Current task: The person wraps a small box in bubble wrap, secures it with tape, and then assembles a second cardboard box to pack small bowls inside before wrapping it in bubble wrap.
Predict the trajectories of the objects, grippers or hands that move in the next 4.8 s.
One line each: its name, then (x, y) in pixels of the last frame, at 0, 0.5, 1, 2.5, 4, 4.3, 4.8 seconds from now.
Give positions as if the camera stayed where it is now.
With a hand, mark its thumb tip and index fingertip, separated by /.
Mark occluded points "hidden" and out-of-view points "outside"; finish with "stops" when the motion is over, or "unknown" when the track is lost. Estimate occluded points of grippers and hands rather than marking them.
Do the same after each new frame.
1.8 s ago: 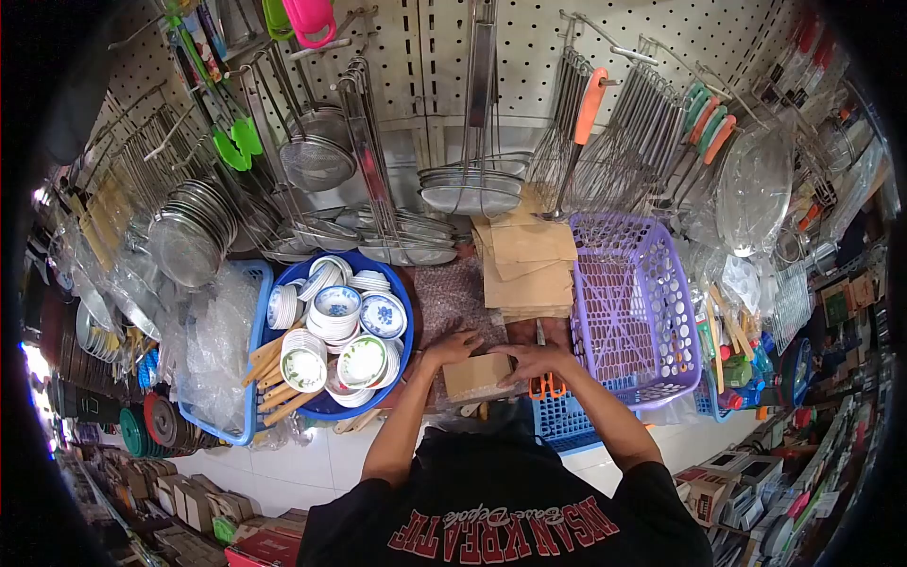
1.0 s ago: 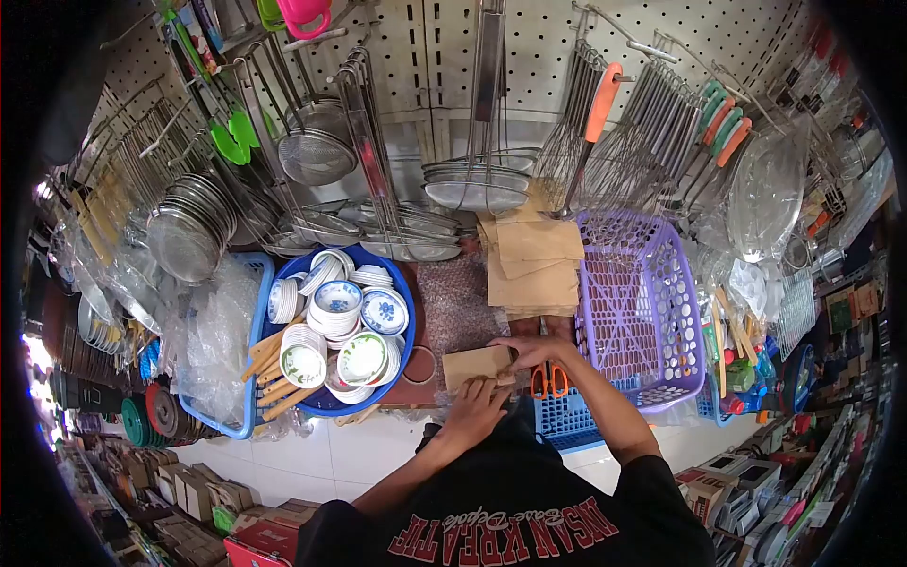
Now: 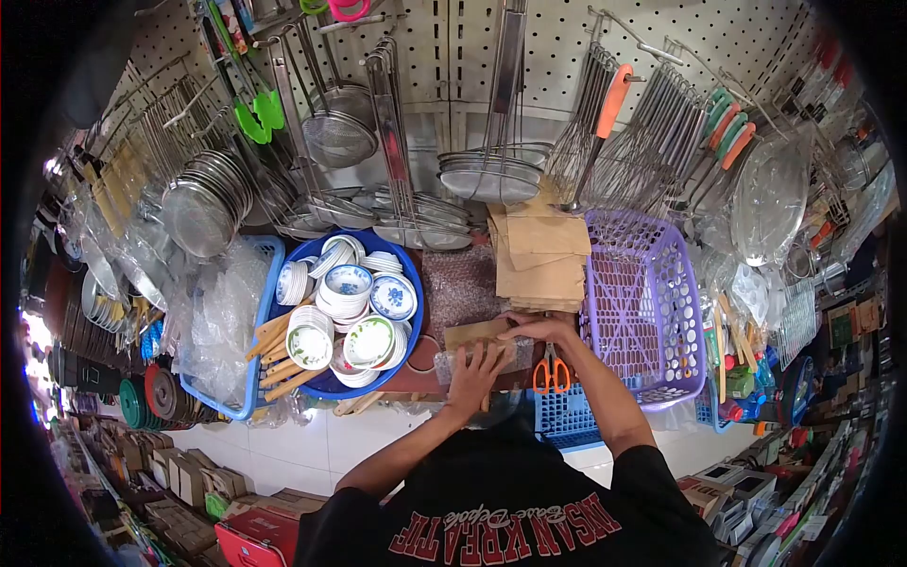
small closed cardboard box: (478, 344) (478, 355) (479, 359) (487, 378) (482, 380) (484, 380) (487, 388)
bubble wrap sheet: (465, 309) (467, 316) (467, 319) (475, 334) (476, 336) (477, 336) (472, 342)
left hand: (489, 376)/(509, 348) (487, 384)/(508, 348) (492, 379)/(506, 338) (506, 399)/(509, 356) (484, 403)/(475, 356) (484, 405)/(476, 356) (483, 413)/(472, 366)
right hand: (498, 339)/(501, 316) (498, 337)/(500, 331) (500, 325)/(505, 314) (517, 367)/(518, 332) (496, 401)/(491, 357) (502, 405)/(496, 357) (507, 409)/(495, 367)

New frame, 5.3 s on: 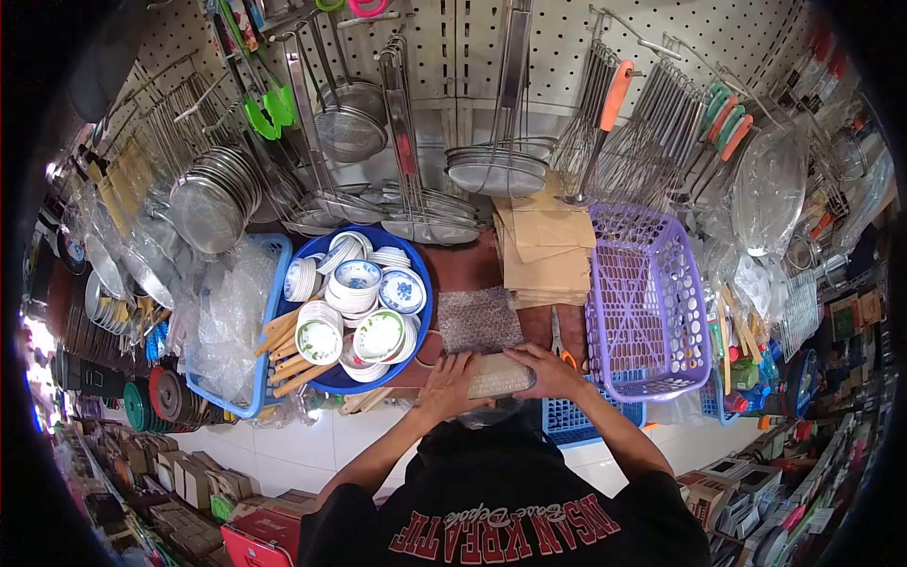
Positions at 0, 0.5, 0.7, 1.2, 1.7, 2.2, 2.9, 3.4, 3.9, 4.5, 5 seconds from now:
small closed cardboard box: (496, 374) (496, 360) (493, 358) (492, 352) (500, 356) (498, 354) (503, 354) (498, 359) (496, 360) (496, 370) (497, 370)
left hand: (488, 401)/(476, 353) (486, 381)/(467, 339) (486, 370)/(464, 335) (483, 346)/(456, 328) (493, 347)/(472, 331) (459, 352)/(446, 332) (509, 377)/(503, 333) (501, 384)/(498, 337) (495, 385)/(498, 333) (493, 397)/(499, 343) (495, 400)/(493, 346)
right hand: (518, 397)/(506, 351) (512, 380)/(508, 333) (511, 368)/(508, 329) (506, 343)/(508, 327) (516, 348)/(517, 339) (518, 347)/(521, 339) (517, 348)/(519, 342) (511, 350)/(512, 346) (507, 339)/(510, 314) (499, 322)/(492, 306) (505, 393)/(500, 341)

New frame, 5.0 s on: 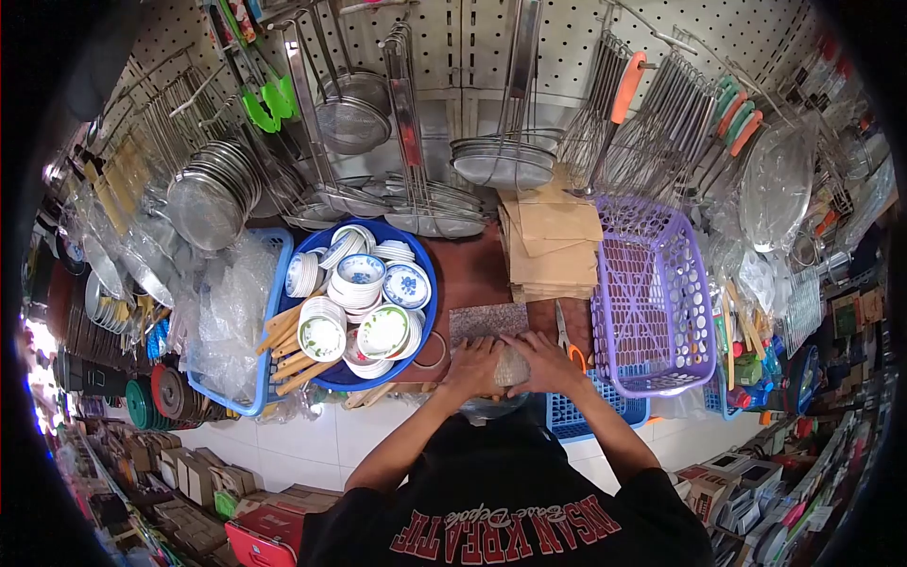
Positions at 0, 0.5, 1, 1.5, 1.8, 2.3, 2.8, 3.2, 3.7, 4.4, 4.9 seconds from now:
small closed cardboard box: (503, 366) (497, 366) (496, 356) (501, 348) (497, 342) (481, 348) (482, 365) (484, 396) (484, 401) (477, 391) (467, 382)
bubble wrap sheet: (496, 343) (492, 346) (492, 346) (494, 344) (495, 344) (483, 351) (482, 364) (489, 378) (488, 383) (475, 384) (465, 378)
left hand: (500, 395)/(499, 341) (505, 340)/(499, 336) (508, 320)/(500, 308) (508, 375)/(497, 321) (506, 359)/(501, 331) (476, 372)/(473, 360) (480, 385)/(474, 364) (490, 455)/(492, 391) (477, 449)/(488, 378) (456, 441)/(477, 366) (441, 420)/(467, 359)
right hand: (511, 388)/(507, 336) (517, 388)/(510, 340) (518, 381)/(510, 332) (518, 375)/(510, 322) (515, 367)/(512, 321) (495, 366)/(508, 338) (496, 391)/(508, 352) (523, 445)/(530, 364) (525, 464)/(533, 372) (501, 446)/(519, 354) (486, 433)/(488, 387)

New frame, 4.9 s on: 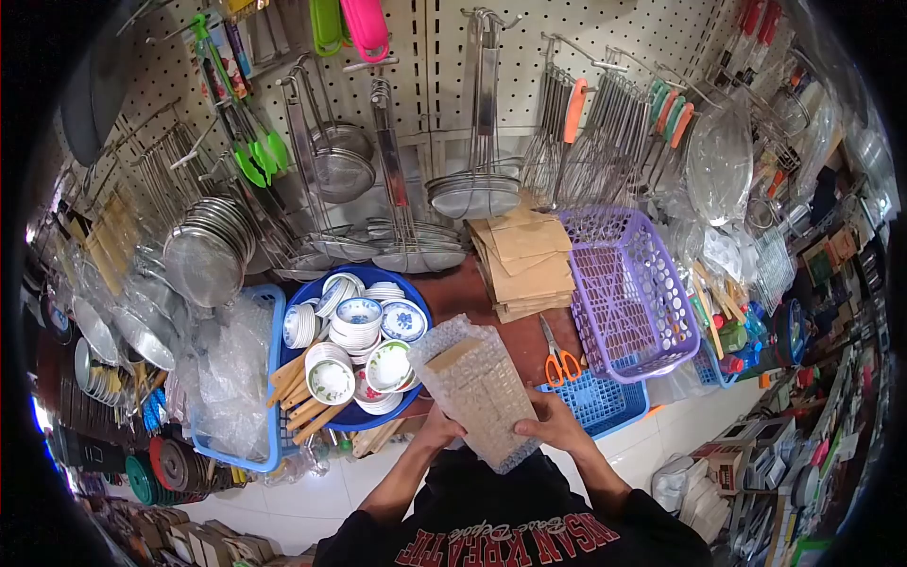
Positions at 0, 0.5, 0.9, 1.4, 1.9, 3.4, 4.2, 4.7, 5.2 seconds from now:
small closed cardboard box: (479, 394) (524, 383) (610, 348) (649, 294) (596, 264) (587, 253) stops
bubble wrap sheet: (476, 391) (521, 378) (610, 344) (649, 292) (597, 262) (588, 253) stops
left hand: (463, 433)/(472, 377) (492, 407)/(503, 368) (578, 356)/(578, 338) (638, 318)/(615, 289) (604, 305)/(599, 270) (611, 315)/(609, 310) (552, 277)/(548, 261) (534, 281)/(526, 266) (525, 274)/(523, 265)
right hand: (508, 433)/(499, 394) (551, 422)/(545, 386) (621, 380)/(619, 363) (660, 310)/(659, 311) (600, 274)/(594, 283) (588, 270)/(592, 274) (596, 267)/(599, 266) (569, 260)/(572, 250) (568, 259)/(573, 262)

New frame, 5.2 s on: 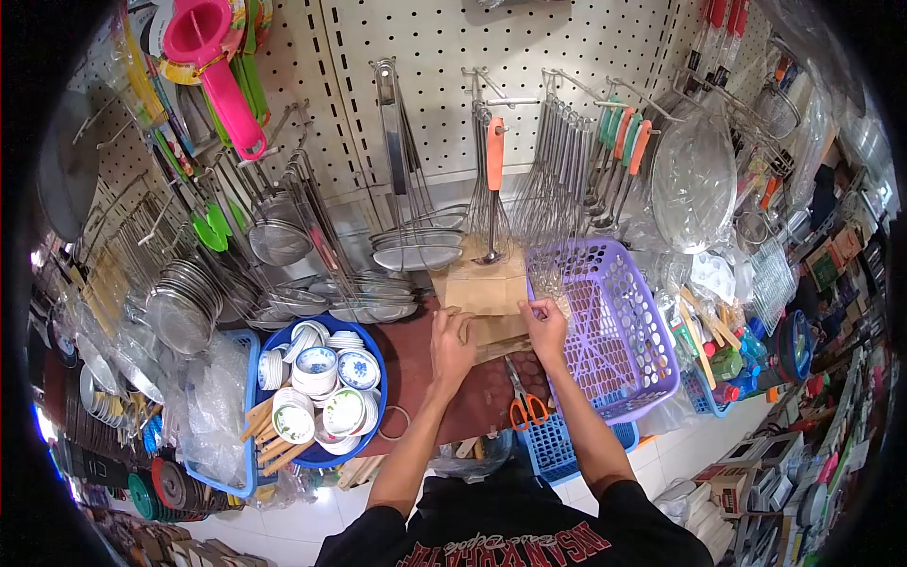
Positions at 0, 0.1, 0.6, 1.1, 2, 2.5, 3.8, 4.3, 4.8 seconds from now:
foldable brown cardboard box: (482, 293) (481, 295) (468, 325) (463, 382) (460, 411) (459, 402) (454, 404) (453, 403) (454, 395)
left hand: (471, 325)/(469, 316) (464, 322)/(464, 315) (443, 335)/(424, 324) (414, 411)/(414, 400) (424, 422)/(416, 411) (430, 421)/(410, 399) (431, 412)/(430, 399) (436, 417)/(431, 401) (436, 402)/(429, 390)
right hand: (522, 305)/(528, 308) (520, 308)/(527, 310) (506, 339)/(508, 316) (509, 394)/(528, 363) (494, 413)/(504, 402) (485, 416)/(495, 392) (483, 420)/(485, 395) (481, 410)/(488, 393) (480, 403)/(482, 383)

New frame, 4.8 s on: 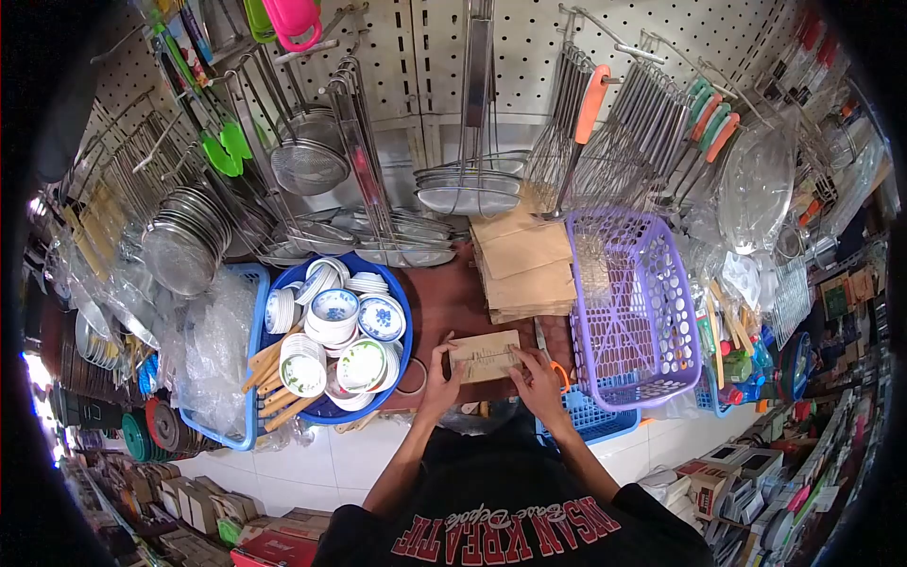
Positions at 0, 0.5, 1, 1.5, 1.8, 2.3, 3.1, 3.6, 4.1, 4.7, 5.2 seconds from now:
roll of clear tape: (410, 376) (411, 376) (419, 380) (453, 386) (466, 393) (472, 397) (464, 405) (464, 408) (460, 407) (453, 409) (452, 412)
left hand: (461, 361)/(456, 347) (429, 392)/(422, 374) (431, 397)/(427, 382) (461, 419)/(454, 405) (481, 428)/(473, 415) (489, 434)/(482, 420) (487, 431)/(479, 419) (485, 432)/(476, 420) (482, 429)/(474, 417) (454, 427)/(452, 397) (461, 421)/(459, 393)
right hand: (511, 369)/(515, 348) (509, 366)/(512, 345) (506, 371)/(514, 351) (474, 412)/(470, 389) (481, 426)/(479, 406) (491, 427)/(488, 411) (496, 414)/(500, 408) (493, 414)/(494, 401) (488, 409)/(492, 401) (475, 411)/(475, 409) (468, 416)/(467, 409)

